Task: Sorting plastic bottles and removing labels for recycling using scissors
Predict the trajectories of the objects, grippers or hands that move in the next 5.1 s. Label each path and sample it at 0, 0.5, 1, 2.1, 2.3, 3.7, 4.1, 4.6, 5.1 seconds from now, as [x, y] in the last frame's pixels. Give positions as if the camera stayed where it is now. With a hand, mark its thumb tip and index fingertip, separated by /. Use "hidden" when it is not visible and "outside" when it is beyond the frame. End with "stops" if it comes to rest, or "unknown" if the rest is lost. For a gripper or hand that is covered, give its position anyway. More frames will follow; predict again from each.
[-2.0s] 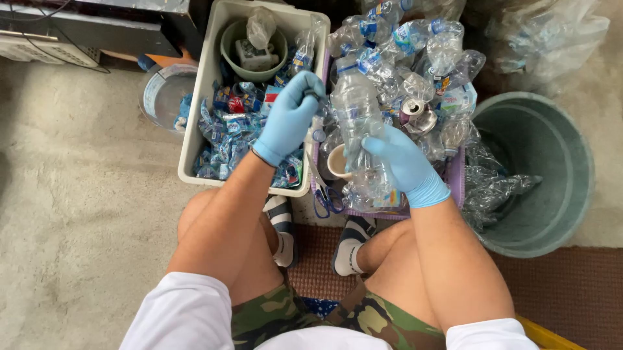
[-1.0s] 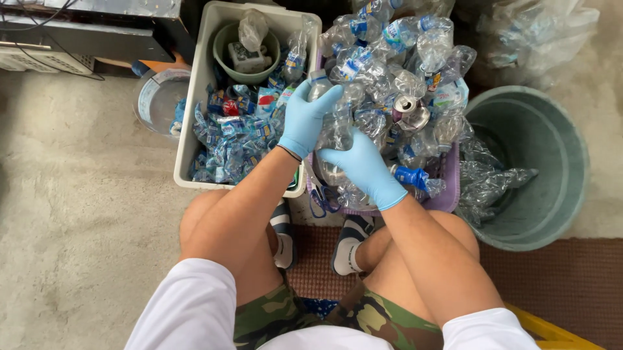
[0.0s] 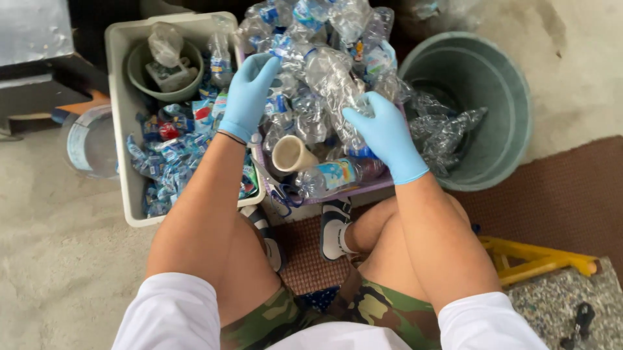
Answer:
clear crumpled unlabeled bottle: [338, 89] [445, 125] [449, 131] stops
Isoplus plastic bottle: [362, 152] [362, 152] [362, 152] [360, 149] [357, 137] [216, 141] [213, 141] [226, 124] [222, 120]
blue Isoplus label: [362, 152] [362, 152] [362, 152] [358, 149] [355, 137] [216, 141] [213, 141] [230, 128] [224, 122]
left hand: [276, 60]/[278, 60] [314, 68]/[310, 61] [326, 79]/[320, 69] [290, 118]/[285, 98] [278, 118]/[274, 99] [189, 88]/[201, 97] [186, 83]/[199, 92] [229, 93]/[227, 94] [178, 72]/[202, 115]
right hand: [347, 110]/[354, 114] [456, 117]/[452, 120] [462, 146]/[470, 158] [372, 159]/[376, 147] [364, 146]/[372, 138] [230, 180]/[226, 168] [232, 187]/[224, 186] [240, 160]/[251, 142] [237, 163]/[240, 132]

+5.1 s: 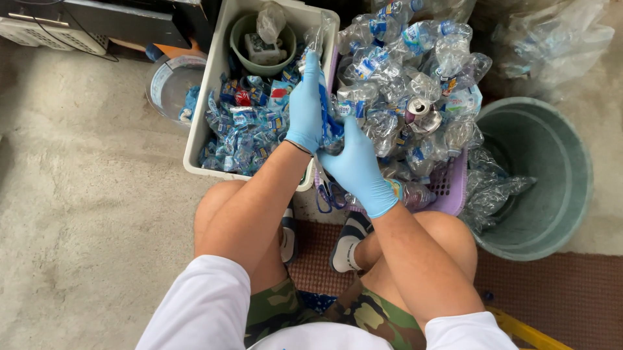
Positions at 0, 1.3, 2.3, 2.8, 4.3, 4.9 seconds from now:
Isoplus plastic bottle: [325, 107] [301, 75] [299, 75] [284, 58] [310, 72] [312, 74]
blue Isoplus label: [326, 110] [303, 77] [301, 78] [287, 60] [310, 72] [312, 74]
blue-handled scissors: [326, 190] [326, 190] [315, 183] [363, 136] [344, 144] [342, 145]
left hand: [310, 53]/[310, 97] [291, 41]/[305, 45] [286, 41]/[302, 45] [259, 21]/[281, 15] [290, 35]/[319, 48] [291, 40]/[322, 50]
right hand: [319, 149]/[331, 123] [326, 189]/[343, 184] [331, 196]/[326, 190] [355, 154]/[357, 116] [341, 153]/[327, 145] [335, 152]/[329, 152]

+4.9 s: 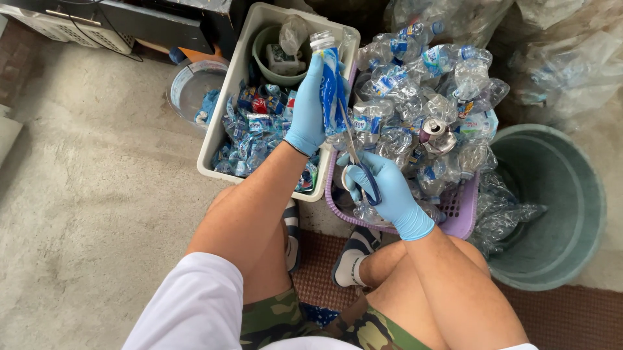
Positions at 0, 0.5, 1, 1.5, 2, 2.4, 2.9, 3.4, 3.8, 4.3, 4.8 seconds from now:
Isoplus plastic bottle: [332, 89] [329, 87] [299, 78] [318, 89] [322, 88] [331, 90] [358, 111] [378, 112] [382, 116] [385, 116] [392, 129]
blue Isoplus label: [332, 89] [329, 87] [299, 78] [318, 89] [322, 88] [331, 90] [358, 111] [378, 110] [383, 110] [386, 111] [394, 125]
blue-handled scissors: [356, 160] [354, 164] [336, 188] [325, 196] [330, 191] [336, 201] stops
left hand: [315, 56]/[344, 67] [311, 56]/[340, 68] [273, 44]/[293, 56] [301, 53]/[315, 46] [310, 54]/[325, 56] [318, 55]/[339, 52] [355, 78]/[369, 85] [395, 132]/[373, 87] [385, 133]/[382, 91] [386, 131]/[382, 80] [385, 132]/[390, 100]
right hand: [348, 167]/[343, 166] [343, 172]/[337, 166] [341, 202]/[339, 191] [327, 197]/[335, 195] [327, 204]/[340, 195] [346, 161]/[353, 155] [362, 154]/[363, 129] [401, 127]/[404, 125] [408, 129]/[412, 124] [393, 133]/[393, 133] [419, 136]/[414, 149]

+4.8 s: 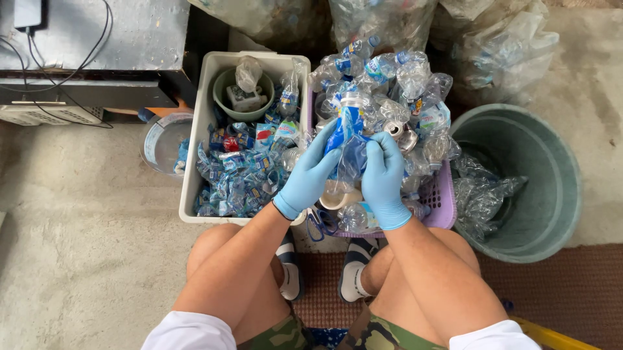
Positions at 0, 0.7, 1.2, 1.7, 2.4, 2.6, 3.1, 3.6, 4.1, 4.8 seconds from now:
Isoplus plastic bottle: [346, 143] [338, 148] [335, 152] [331, 155] [330, 156] [331, 156] [331, 164] [328, 166] stops
blue Isoplus label: [347, 139] [339, 141] [343, 146] [343, 153] [358, 156] [356, 159] [353, 148] [360, 153] stops
left hand: [339, 147]/[336, 118] [343, 145]/[337, 133] [331, 137]/[338, 124] [360, 165]/[328, 112] [331, 159]/[328, 116] [338, 153]/[331, 116] [329, 134]/[336, 123] [346, 160]/[346, 137] [340, 152]/[337, 127] [341, 151]/[340, 117]
right hand: [372, 143]/[370, 156] [349, 143]/[349, 142] [338, 144]/[346, 132] [338, 148]/[340, 149] [346, 151]/[362, 125] [344, 151]/[347, 141] [346, 149]/[346, 144] [352, 147]/[350, 144] [335, 151]/[340, 138] [351, 138]/[350, 141]

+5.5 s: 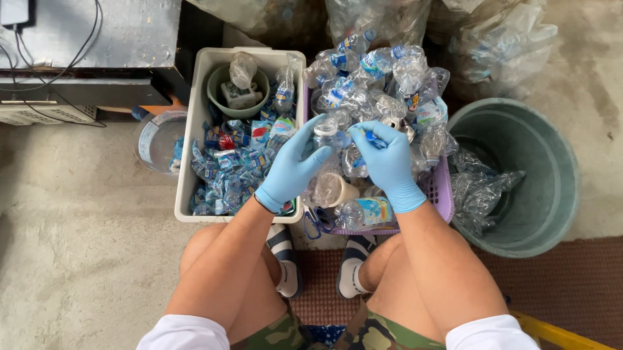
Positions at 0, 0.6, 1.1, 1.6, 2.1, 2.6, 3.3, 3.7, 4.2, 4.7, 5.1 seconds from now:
Isoplus plastic bottle: [326, 163] [336, 168] [309, 141] [337, 146] [373, 137] [510, 173] [490, 195] [490, 195] hidden hidden hidden
blue Isoplus label: [368, 146] [348, 116] [310, 106] [287, 133] [271, 137] [257, 140] [257, 140] [257, 140] [257, 140] [257, 140] hidden
clear Aqua bottle with blue neck ring: hidden hidden hidden hidden hidden hidden hidden hidden [414, 164] [308, 147] [257, 119]
left hand: [328, 147]/[323, 113] [338, 152]/[337, 127] [318, 128]/[295, 112] [280, 132]/[281, 114] [286, 112]/[280, 102] [360, 130]/[361, 118] [383, 145]/[388, 133] [381, 156]/[387, 145] [366, 167]/[372, 146] [319, 149]/[320, 126] [259, 112]/[254, 96]
right hand: [356, 131]/[353, 130] [347, 121]/[340, 111] [308, 167]/[325, 127] [328, 153]/[326, 131] [368, 157]/[377, 125] [504, 178]/[509, 180] [491, 181]/[495, 182] [402, 191]/[415, 189] [415, 154]/[433, 157] [347, 161]/[342, 145] [307, 230]/[318, 214]

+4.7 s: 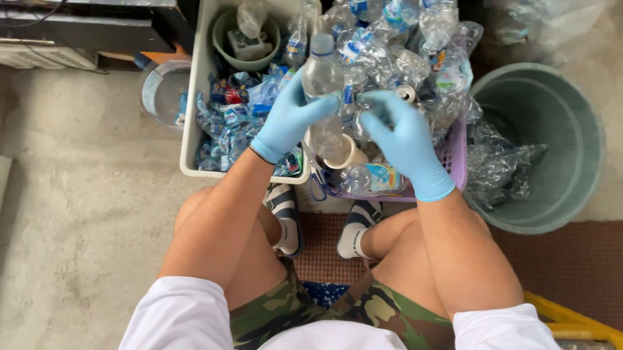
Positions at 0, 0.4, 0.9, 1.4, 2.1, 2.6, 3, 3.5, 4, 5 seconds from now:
blue-handled scissors: [317, 181] [314, 174] [316, 168] [363, 121] [322, 133] [328, 132] [326, 132] [331, 130] [342, 130] [316, 173]
clear Aqua bottle with blue neck ring: [323, 97] [269, 64] [259, 61] [252, 47] [277, 69] [282, 67] [285, 69] [286, 69] [255, 55] [287, 65]
left hand: [336, 99]/[338, 75] [272, 55]/[266, 37] [255, 45]/[251, 24] [219, 19]/outside [276, 52]/[280, 30] [281, 53]/[288, 26] [287, 59]/[287, 33] [285, 57]/[284, 30] [253, 37]/[243, 14] [307, 63]/[291, 30]
right hand: [364, 116]/[360, 98] [314, 190]/[327, 174] [335, 185]/[327, 181] [372, 141]/[364, 101] [330, 151]/[315, 140] [334, 150]/[316, 142] [332, 151]/[315, 143] [327, 148]/[321, 142] [332, 146]/[328, 128] [320, 183]/[327, 180]

